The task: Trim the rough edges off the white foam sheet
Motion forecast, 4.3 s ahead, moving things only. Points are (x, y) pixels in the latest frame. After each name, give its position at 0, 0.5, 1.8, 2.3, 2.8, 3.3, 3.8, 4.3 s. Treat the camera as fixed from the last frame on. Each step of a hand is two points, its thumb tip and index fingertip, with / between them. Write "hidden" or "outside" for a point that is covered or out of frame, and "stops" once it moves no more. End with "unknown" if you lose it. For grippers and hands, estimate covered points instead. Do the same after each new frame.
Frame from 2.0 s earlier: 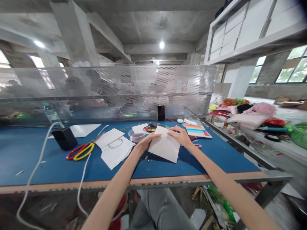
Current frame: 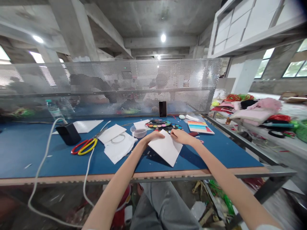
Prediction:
white foam sheet: (166, 148) (166, 148) (164, 136) (163, 133) (164, 132) (164, 133) (166, 145) (166, 130)
short white foam sliver: hidden hidden hidden (169, 151) (176, 153) (171, 155) (167, 157) (163, 160)
left hand: (164, 138)/(165, 139) (164, 138)/(165, 140) (160, 129)/(161, 129) (159, 128)/(160, 127) (160, 126)/(160, 126) (160, 127)/(161, 127) (164, 133)/(165, 136) (160, 126)/(163, 127)
right hand: (172, 134)/(172, 137) (172, 135)/(172, 137) (173, 130)/(171, 133) (175, 150)/(175, 153) (174, 150)/(177, 153) (169, 142)/(171, 143) (170, 130)/(170, 130) (175, 124)/(176, 126)

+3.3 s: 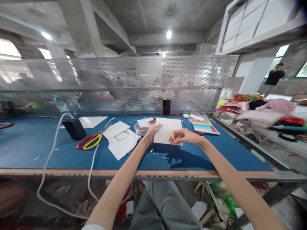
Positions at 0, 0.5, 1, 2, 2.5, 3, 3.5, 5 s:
white foam sheet: (167, 131) (169, 143) (170, 128) (173, 128) stops
short white foam sliver: (175, 154) (170, 156) (166, 157) stops
left hand: (163, 125)/(164, 126) (168, 132)/(168, 134) (164, 124)/(167, 125) (162, 120)/(169, 125) (163, 125)/(163, 124) (161, 125)/(162, 124) (160, 124)/(162, 125) (162, 124)/(165, 123)
right hand: (173, 141)/(175, 142) (174, 129)/(174, 129) (179, 123)/(180, 125) (182, 121)/(179, 124) (185, 119)/(183, 121) (184, 120)/(183, 122) (181, 120)/(182, 127) (181, 120)/(177, 121)

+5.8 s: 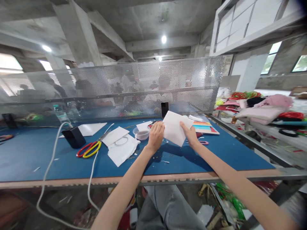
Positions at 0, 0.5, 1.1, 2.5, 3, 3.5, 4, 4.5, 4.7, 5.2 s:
long curly white foam strip: hidden hidden (191, 146) hidden hidden hidden (179, 143) (184, 168) stops
left hand: (164, 128)/(166, 126) (175, 135)/(179, 134) (189, 149)/(187, 151) (161, 127)/(162, 125) (159, 127)/(162, 127) (168, 130)/(169, 131) (177, 134)/(176, 136) (183, 151)/(182, 154) (181, 143)/(182, 143) (167, 129)/(169, 131)
right hand: (180, 122)/(180, 121) (181, 120)/(181, 120) (184, 120)/(182, 119) (181, 120)/(180, 121) (182, 121)/(180, 122) (186, 119)/(183, 120) (186, 119)/(182, 121) (188, 118)/(184, 119) (188, 119)/(183, 120) (179, 123)/(179, 126)

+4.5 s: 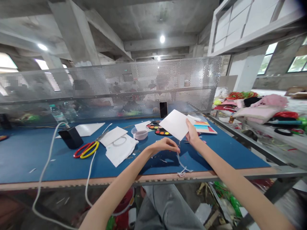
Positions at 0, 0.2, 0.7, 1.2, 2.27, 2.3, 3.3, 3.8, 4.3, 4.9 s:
white foam sheet: (176, 125) (176, 125) (172, 133) (162, 123) (163, 126) stops
left hand: (181, 150)/(180, 154) (179, 143)/(180, 143) (165, 129)/(167, 131) (158, 124)/(159, 123) (161, 129)/(160, 125) (161, 129)/(160, 125) (160, 127)/(159, 125) (162, 128)/(161, 125) (163, 129)/(163, 126) (163, 128)/(162, 127)
right hand: (186, 118)/(182, 119) (185, 119)/(181, 120) (177, 122)/(177, 126) (176, 125)/(175, 122) (176, 126)/(176, 125) stops

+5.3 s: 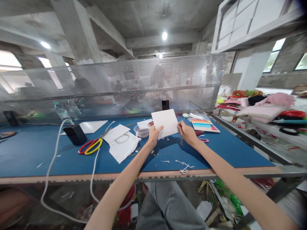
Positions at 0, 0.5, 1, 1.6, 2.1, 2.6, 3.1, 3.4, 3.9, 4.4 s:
white foam sheet: (166, 123) (165, 123) (164, 123) (163, 126) (159, 123) (157, 122) (161, 122) (163, 122) (165, 122) (160, 120)
left hand: (165, 126)/(163, 123) (163, 125)/(162, 122) (163, 124)/(161, 123) (164, 125)/(161, 123) (160, 123)/(157, 121) (156, 120)/(157, 120) (158, 121)/(160, 121) (162, 122)/(162, 120) (165, 123)/(164, 122) (160, 121)/(159, 121)
right hand: (178, 126)/(177, 126) (179, 124)/(178, 124) (177, 125)/(176, 123) (176, 125)/(175, 126) (171, 130)/(169, 131) (165, 147)/(165, 150) (168, 134)/(168, 136) (178, 124)/(177, 123) (180, 123)/(178, 123) (169, 135)/(168, 135)

